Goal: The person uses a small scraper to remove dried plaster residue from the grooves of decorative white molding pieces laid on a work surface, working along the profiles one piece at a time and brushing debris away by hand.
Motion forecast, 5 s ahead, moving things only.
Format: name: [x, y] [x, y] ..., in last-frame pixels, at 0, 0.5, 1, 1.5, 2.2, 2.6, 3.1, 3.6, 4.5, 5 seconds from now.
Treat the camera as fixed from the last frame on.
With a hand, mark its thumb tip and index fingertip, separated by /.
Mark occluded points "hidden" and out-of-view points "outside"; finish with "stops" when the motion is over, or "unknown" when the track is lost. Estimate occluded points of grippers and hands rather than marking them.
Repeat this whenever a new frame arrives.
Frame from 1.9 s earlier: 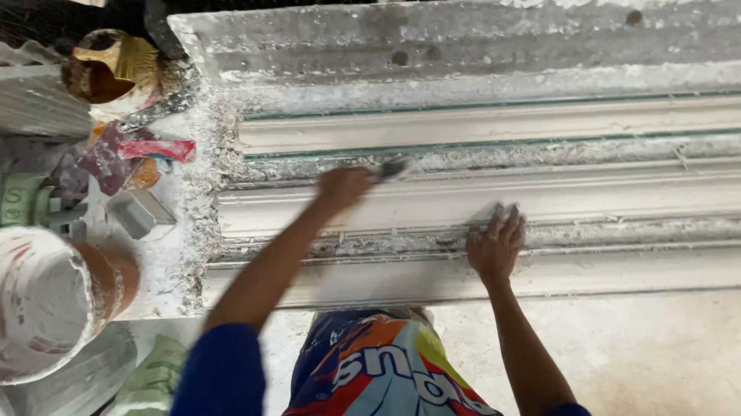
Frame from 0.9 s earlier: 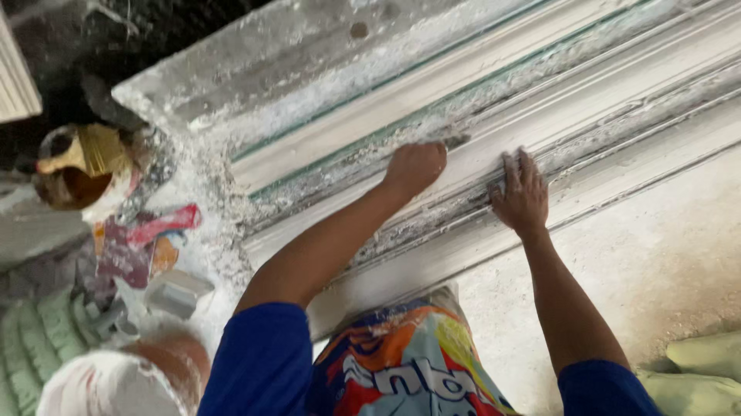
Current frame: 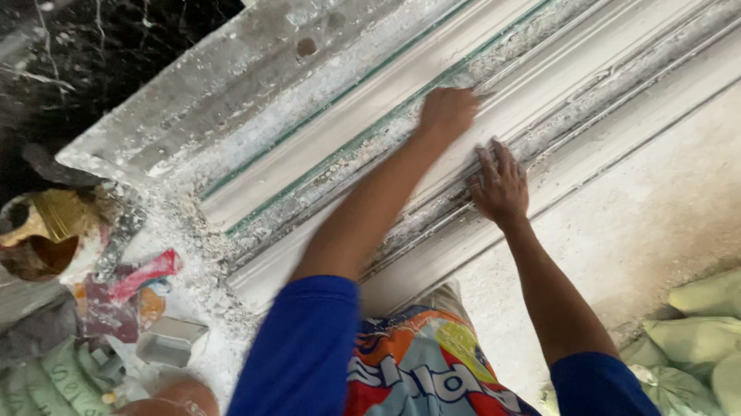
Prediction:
small metal scraper with purple handle: [478, 98] [276, 223] [481, 76] [394, 138] [342, 169] [491, 65] [427, 138] [520, 69] outside [488, 65]
left hand: [481, 96]/[488, 97] [268, 239]/[266, 225] [476, 88]/[467, 86] [390, 147]/[384, 137] [337, 185]/[329, 171] [485, 76]/[473, 81] [412, 162]/[419, 140] [520, 85]/[526, 65] [603, 3]/[589, 8] [491, 74]/[477, 78]
right hand: [472, 177]/[480, 143] [466, 179]/[474, 147] [501, 148]/[506, 118] [567, 100]/[582, 63] [581, 86]/[589, 53] [586, 88]/[590, 58] [578, 99]/[590, 62] [579, 96]/[590, 64] [582, 104]/[580, 73] [663, 33]/outside

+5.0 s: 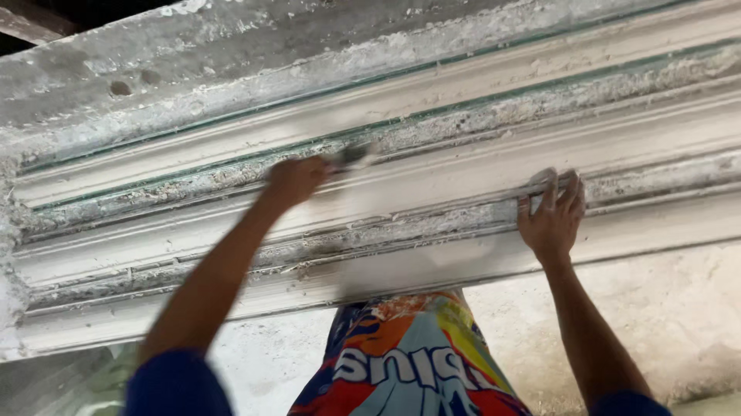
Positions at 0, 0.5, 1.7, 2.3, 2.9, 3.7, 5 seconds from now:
small metal scraper with purple handle: [344, 158] [359, 158] [375, 175] [575, 130] [435, 158] [379, 155] [622, 96]
left hand: [337, 169]/[334, 164] [342, 173]/[362, 156] [332, 193]/[357, 171] [563, 133]/[550, 138] [399, 170]/[423, 153] [369, 174]/[367, 156] [607, 110]/[593, 106]
right hand: [523, 197]/[554, 171] [538, 198]/[560, 169] [533, 203]/[562, 176] [541, 203]/[564, 176] [522, 204]/[550, 179] [670, 180]/[697, 156] [689, 175]/[713, 145]

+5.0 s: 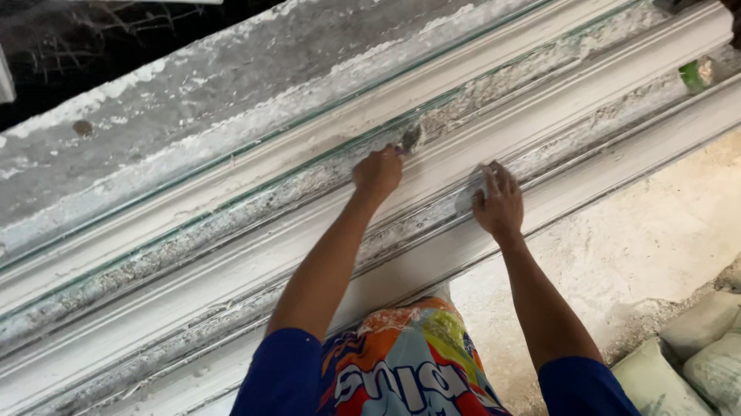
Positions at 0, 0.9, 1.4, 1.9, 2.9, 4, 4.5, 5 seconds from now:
small metal scraper with purple handle: [408, 142] [429, 144] [487, 124] [368, 179] [401, 161] [543, 98] [565, 84] [536, 92]
left hand: [398, 156]/[392, 153] [414, 162]/[416, 144] [467, 142]/[468, 132] [355, 196]/[362, 178] [382, 176]/[393, 162] [533, 105]/[530, 105] [542, 100]/[541, 92] [528, 103]/[517, 100]
right hand: [480, 191]/[485, 165] [541, 152]/[562, 124] [544, 147]/[566, 120] [548, 147]/[569, 121] [548, 145]/[569, 121] [548, 150]/[569, 125] [538, 155]/[556, 128] [624, 113]/[638, 82]

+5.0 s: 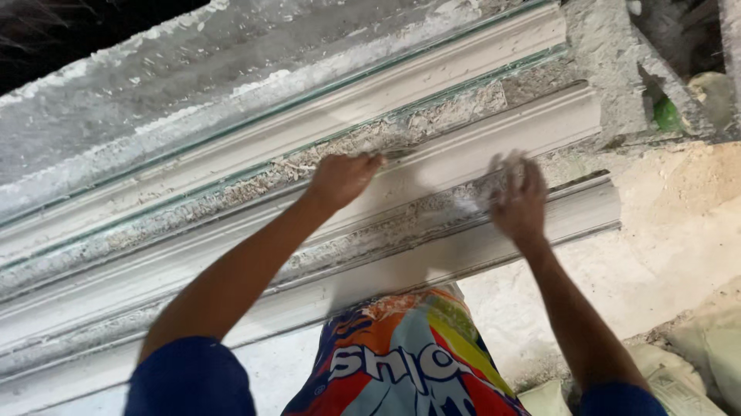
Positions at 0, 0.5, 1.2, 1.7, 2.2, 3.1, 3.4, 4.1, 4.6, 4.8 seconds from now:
small metal scraper with purple handle: [389, 155] [387, 147] [438, 138] [528, 101] [544, 103] [203, 387] outside outside outside outside
left hand: [374, 169]/[372, 160] [372, 162]/[372, 155] [414, 152]/[420, 143] [513, 106]/[509, 104] [524, 117]/[536, 100] [227, 399]/[211, 393] outside outside outside outside
right hand: [494, 186]/[509, 155] [516, 178]/[531, 148] [505, 183]/[530, 156] [505, 185]/[528, 158] [510, 177]/[524, 155] [306, 241]/[308, 233] [170, 379]/[179, 368] outside outside outside

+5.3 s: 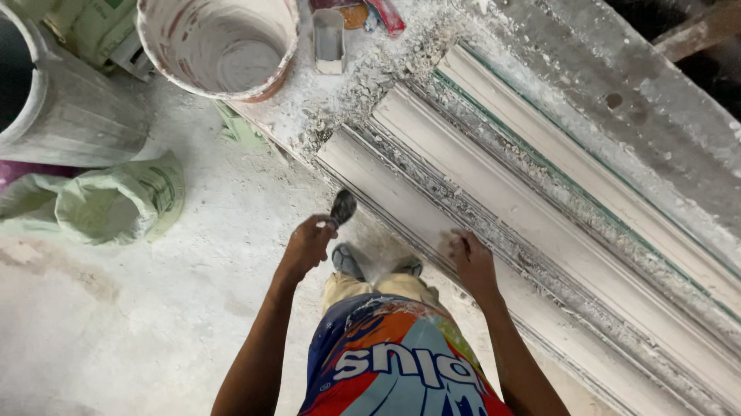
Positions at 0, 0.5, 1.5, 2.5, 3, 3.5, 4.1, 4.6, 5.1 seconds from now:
small metal scraper with purple handle: [339, 214] [426, 190] [440, 205] [418, 176] [374, 126] [370, 126] [472, 212] [475, 214] [480, 225]
left hand: [331, 227]/[330, 220] [417, 204]/[409, 183] [430, 200]/[428, 188] [410, 195]/[403, 174] [355, 122]/[365, 116] [354, 120]/[367, 125] [454, 202]/[464, 207] [466, 205]/[468, 206] [473, 212]/[468, 213]
right hand: [456, 242]/[453, 235] [427, 216]/[434, 193] [441, 209]/[439, 196] [413, 206]/[424, 194] [511, 268]/[529, 262] [510, 278]/[527, 273] [507, 276]/[529, 275] [499, 273]/[517, 274] [501, 265]/[523, 268]

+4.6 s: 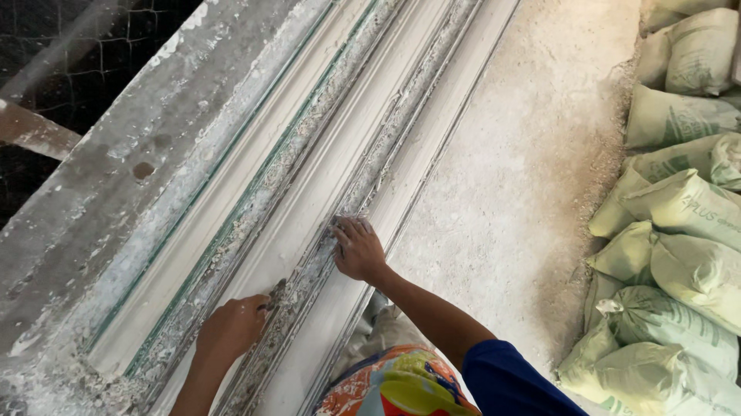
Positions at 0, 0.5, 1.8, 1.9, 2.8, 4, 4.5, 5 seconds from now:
small metal scraper with purple handle: [274, 296] [286, 286] [238, 367] outside [272, 317] [315, 211] [283, 306] [373, 152]
left hand: [264, 314]/[266, 303] [271, 299]/[275, 300] [226, 411]/[226, 367] outside [266, 353]/[261, 328] [314, 220]/[308, 215] [269, 343]/[273, 313] [372, 168]/[369, 170]
right hand: [337, 248]/[335, 228] [327, 251]/[327, 228] [330, 261]/[328, 238] [329, 262]/[327, 239] [376, 256]/[367, 250] [385, 154]/[379, 146] [393, 151]/[383, 144] [394, 149]/[386, 142]

